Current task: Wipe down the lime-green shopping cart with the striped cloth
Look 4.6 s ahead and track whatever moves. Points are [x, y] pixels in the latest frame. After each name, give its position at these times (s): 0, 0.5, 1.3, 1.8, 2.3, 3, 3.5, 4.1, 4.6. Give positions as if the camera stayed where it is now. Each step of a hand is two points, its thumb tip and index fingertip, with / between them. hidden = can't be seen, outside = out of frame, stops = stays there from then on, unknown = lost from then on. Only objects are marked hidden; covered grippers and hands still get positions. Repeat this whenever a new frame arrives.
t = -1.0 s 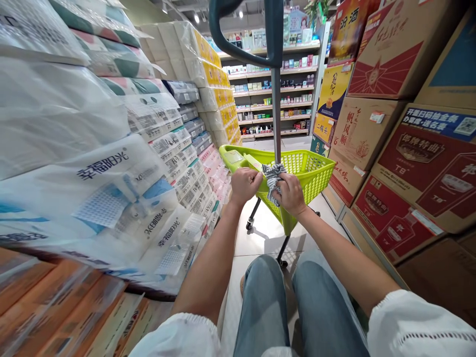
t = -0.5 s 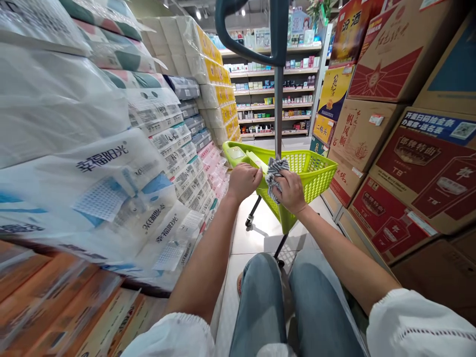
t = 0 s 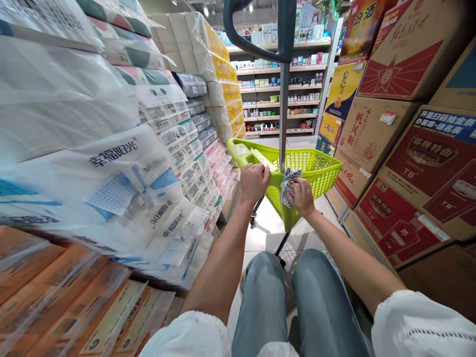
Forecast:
striped cloth: [289, 185] [281, 179] [274, 135] [276, 132] [273, 141] [275, 124] [270, 165] [267, 133] [271, 154]
lime-green shopping cart: [297, 180] [299, 180] [307, 180] [309, 178] [306, 182] [301, 180] [301, 177] [297, 184] [295, 185]
left hand: [268, 167]/[265, 178] [262, 165]/[258, 176] [263, 159]/[263, 168] [266, 78]/[267, 73] [269, 103]/[269, 101] [261, 112]/[260, 103] unknown
right hand: [287, 190]/[288, 186] [279, 185]/[279, 179] [274, 120]/[273, 121] [271, 120]/[273, 114] [270, 124]/[268, 122] [272, 105]/[274, 100] [271, 146]/[269, 147] [262, 116]/[261, 117] [265, 141]/[265, 136]

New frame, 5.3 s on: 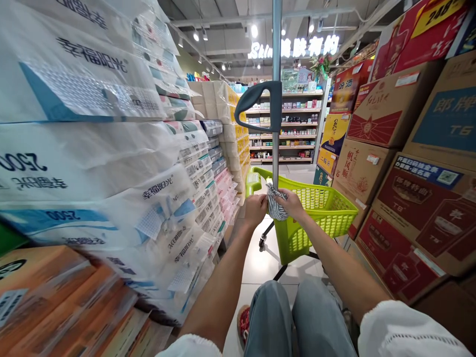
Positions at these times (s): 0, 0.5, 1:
right hand: [275, 195]/[274, 190] [277, 207]/[278, 201] [283, 206]/[284, 202]

